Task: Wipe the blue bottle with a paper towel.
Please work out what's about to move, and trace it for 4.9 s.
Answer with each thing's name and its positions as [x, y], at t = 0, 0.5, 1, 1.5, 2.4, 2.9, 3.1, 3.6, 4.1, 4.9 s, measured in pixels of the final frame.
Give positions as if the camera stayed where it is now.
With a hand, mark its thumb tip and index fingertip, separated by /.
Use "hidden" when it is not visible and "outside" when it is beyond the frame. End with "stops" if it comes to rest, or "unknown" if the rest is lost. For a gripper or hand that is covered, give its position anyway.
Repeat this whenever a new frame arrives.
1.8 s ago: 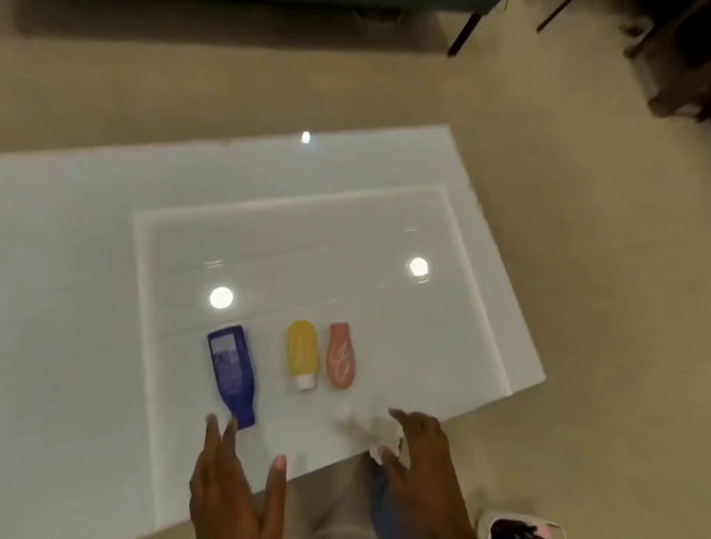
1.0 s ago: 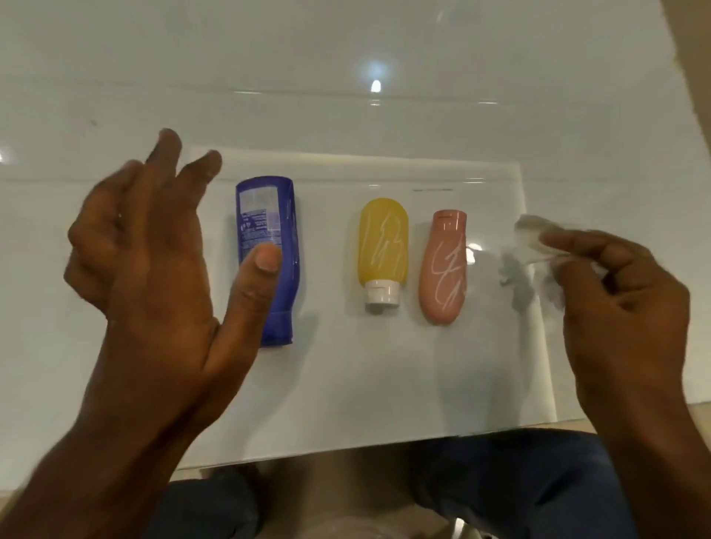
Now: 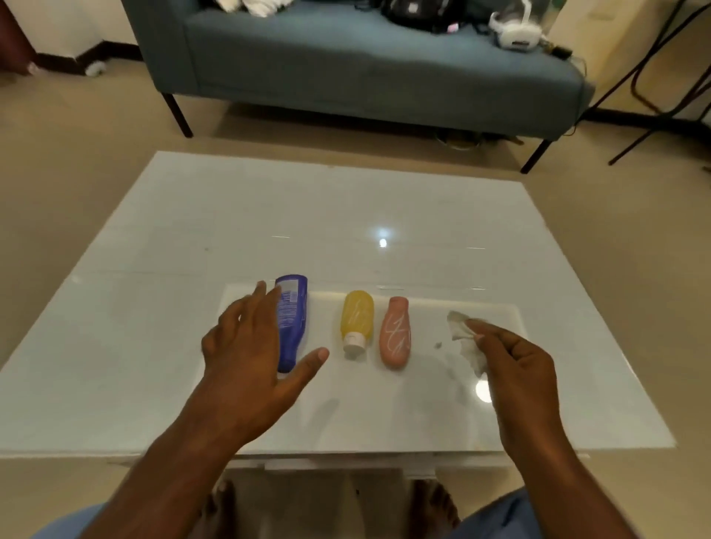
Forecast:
blue lotion bottle: [291, 319] [291, 319] [290, 315] [341, 315] [369, 328] [372, 330] [373, 336] [389, 330] [384, 346] [379, 334]
crumpled white paper towel: [467, 339] [466, 344] [419, 328] [389, 304] [348, 367] [379, 337] [419, 311] [369, 347] [418, 315] [426, 309]
left hand: [325, 350]/[277, 283] [321, 350]/[275, 292] [309, 339]/[271, 318] [336, 335]/[343, 320] [326, 327]/[347, 360] [333, 332]/[357, 359] [340, 333]/[360, 366] [355, 347]/[373, 358] [366, 355]/[380, 341] [359, 342]/[372, 334]
right hand: [481, 336]/[472, 321] [483, 338]/[472, 312] [433, 321]/[417, 314] [410, 293]/[400, 281] [370, 384]/[350, 371] [386, 357]/[381, 337] [414, 335]/[415, 317] [375, 370]/[369, 355] [425, 326]/[415, 312] [427, 326]/[425, 307]

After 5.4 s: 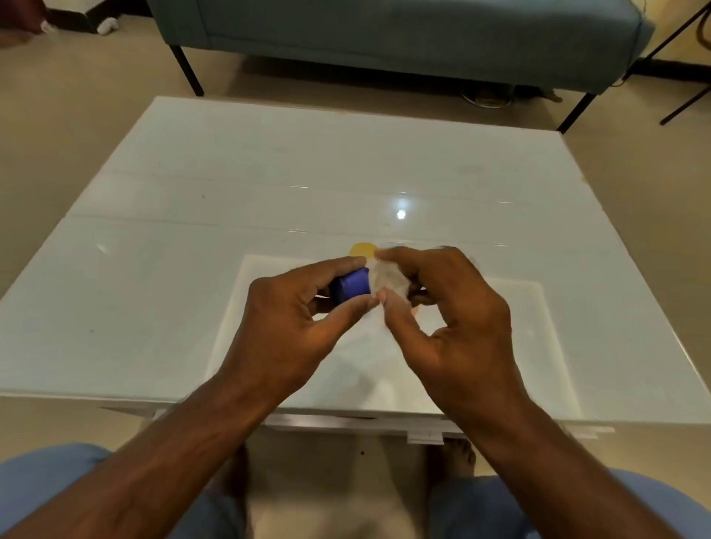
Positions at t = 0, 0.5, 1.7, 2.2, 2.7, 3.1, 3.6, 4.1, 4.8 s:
blue lotion bottle: [360, 283] [379, 269] [387, 273] [390, 269] [384, 273] [397, 259] [410, 259] stops
crumpled white paper towel: [388, 278] [439, 256] [420, 271] [449, 261] [400, 266] [458, 249] [391, 266] [379, 266] [386, 267]
left hand: [375, 297]/[365, 259] [355, 283]/[354, 255] [366, 286]/[368, 257] [361, 286]/[363, 256] [365, 284]/[367, 255] [360, 288]/[362, 251] [375, 296]/[375, 261] [368, 291]/[369, 258] [370, 297]/[371, 263]
right hand: [386, 292]/[388, 256] [441, 270]/[435, 243] [424, 281]/[413, 252] [441, 269]/[438, 238] [414, 285]/[404, 253] [457, 259]/[456, 234] [409, 287]/[405, 252] [391, 300]/[379, 266] [391, 306]/[379, 271]

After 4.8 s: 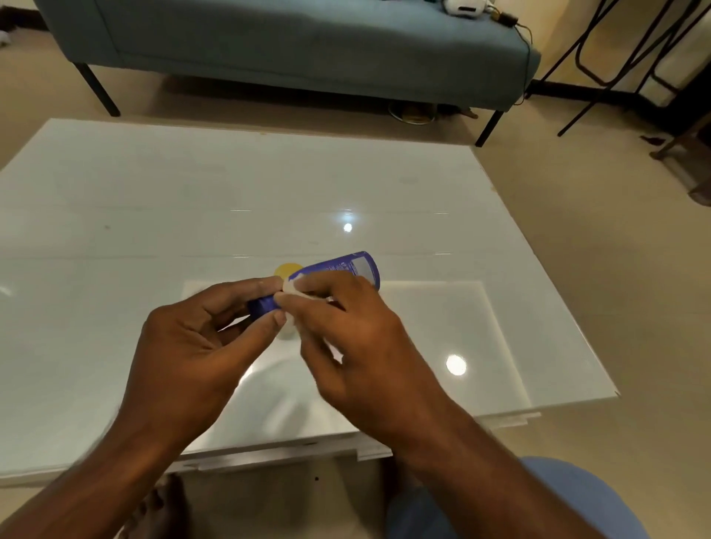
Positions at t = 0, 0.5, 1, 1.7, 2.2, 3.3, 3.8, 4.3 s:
blue lotion bottle: [318, 277] [307, 291] [314, 291] [311, 288] [305, 287] [313, 280] [281, 321] [273, 370]
crumpled white paper towel: [295, 289] [322, 283] [344, 286] [381, 280] [351, 260] [293, 285] [296, 299] [281, 314]
left hand: [279, 322]/[278, 287] [276, 322]/[274, 286] [279, 325]/[277, 288] [268, 315]/[270, 296] [285, 326]/[288, 302] [277, 316]/[274, 275] [273, 315]/[243, 258] [286, 324]/[278, 297]
right hand: [304, 328]/[289, 294] [327, 306]/[318, 272] [341, 297]/[338, 265] [360, 276]/[372, 253] [344, 299]/[347, 249] [303, 337]/[267, 295] [309, 309]/[295, 265] [308, 317]/[283, 302]

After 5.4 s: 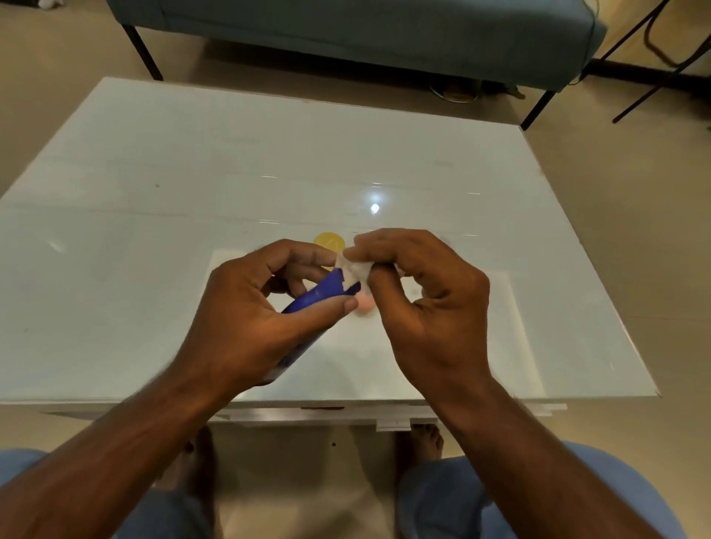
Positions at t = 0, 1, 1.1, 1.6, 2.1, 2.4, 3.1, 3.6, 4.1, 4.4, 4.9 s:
blue lotion bottle: [302, 317] [338, 313] [342, 315] [345, 317] [341, 297] [332, 286] [355, 276] [353, 280] [360, 267] [351, 262] [331, 260]
crumpled white paper towel: [354, 271] [358, 272] [358, 273] [347, 269] [336, 264] [342, 263] [374, 234] [314, 259] [394, 216] [390, 205] [414, 244]
left hand: [352, 304]/[332, 260] [308, 259]/[319, 247] [308, 263]/[321, 251] [318, 275]/[332, 268] [300, 243]/[306, 242] [267, 231]/[293, 226] [287, 249]/[304, 304] [287, 264]/[310, 284] [286, 251]/[309, 300] [270, 247]/[296, 289] [255, 252]/[281, 287]
right hand: [381, 263]/[363, 251] [319, 307]/[333, 249] [320, 312]/[327, 259] [318, 325]/[317, 285] [309, 309]/[322, 269] [318, 307]/[333, 253] [375, 253]/[380, 226] [369, 269]/[347, 245] [369, 252]/[404, 209] [374, 251]/[419, 193] [382, 257]/[401, 210]

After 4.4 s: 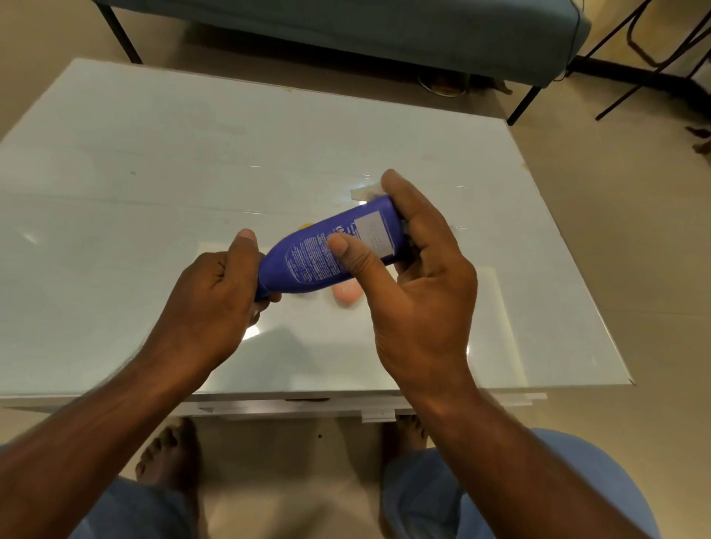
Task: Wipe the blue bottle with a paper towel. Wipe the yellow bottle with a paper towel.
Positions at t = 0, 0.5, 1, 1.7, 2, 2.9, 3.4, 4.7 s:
blue lotion bottle: [330, 251] [309, 250] [310, 245] [308, 258] [298, 257] [295, 267] [307, 223] [239, 287]
crumpled white paper towel: [368, 192] [392, 233] [390, 231] [388, 234] [356, 209] [340, 238] [352, 244] [346, 291]
left hand: [246, 235]/[274, 279] [231, 240]/[258, 276] [234, 242]/[260, 271] [243, 245]/[270, 287] [239, 245]/[265, 281] [268, 239]/[266, 277] [236, 216]/[265, 246] [243, 258]/[233, 213]
right hand: [351, 238]/[397, 181] [360, 245]/[380, 198] [350, 255]/[377, 200] [365, 235]/[382, 204] [352, 260]/[363, 198] [354, 257]/[346, 231] [354, 259]/[356, 235] [354, 288]/[340, 278]

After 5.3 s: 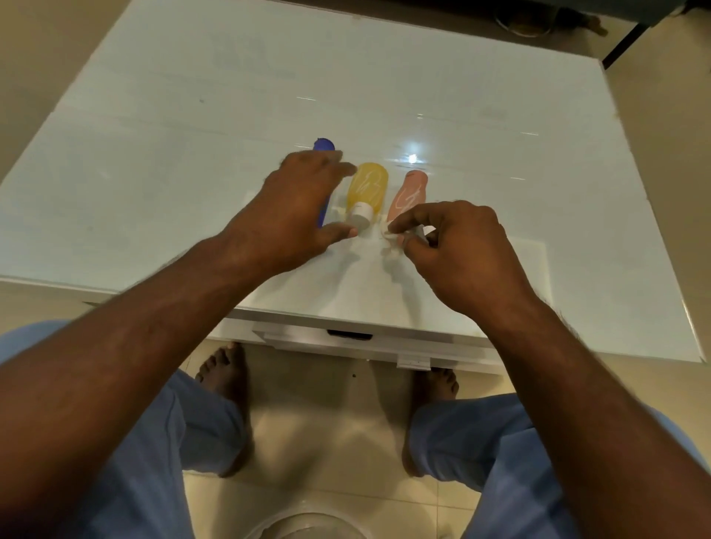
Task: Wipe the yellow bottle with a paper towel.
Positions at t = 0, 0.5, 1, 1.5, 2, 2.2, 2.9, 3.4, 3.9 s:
yellow bottle with white cap: [367, 193] [371, 195] [355, 184] [359, 185] [375, 181] [385, 148] [400, 163] [393, 183] [413, 161]
crumpled white paper towel: [404, 235] [401, 235] [403, 235] [405, 235] [414, 229] [437, 206] [467, 168] [413, 203] [470, 169]
left hand: [359, 233]/[354, 163] [344, 244]/[380, 214] [363, 234]/[369, 208] [371, 234]/[359, 198] [355, 205]/[343, 175] [345, 182]/[340, 135] [367, 194]/[358, 154] [391, 200]/[373, 173] [382, 199]/[363, 163]
right hand: [404, 230]/[391, 222] [408, 231]/[395, 222] [413, 230]/[402, 219] [416, 228]/[405, 216] [428, 222]/[411, 213] [444, 203]/[437, 180] [473, 168]/[474, 158] [400, 207]/[400, 195] [466, 177]/[478, 151]

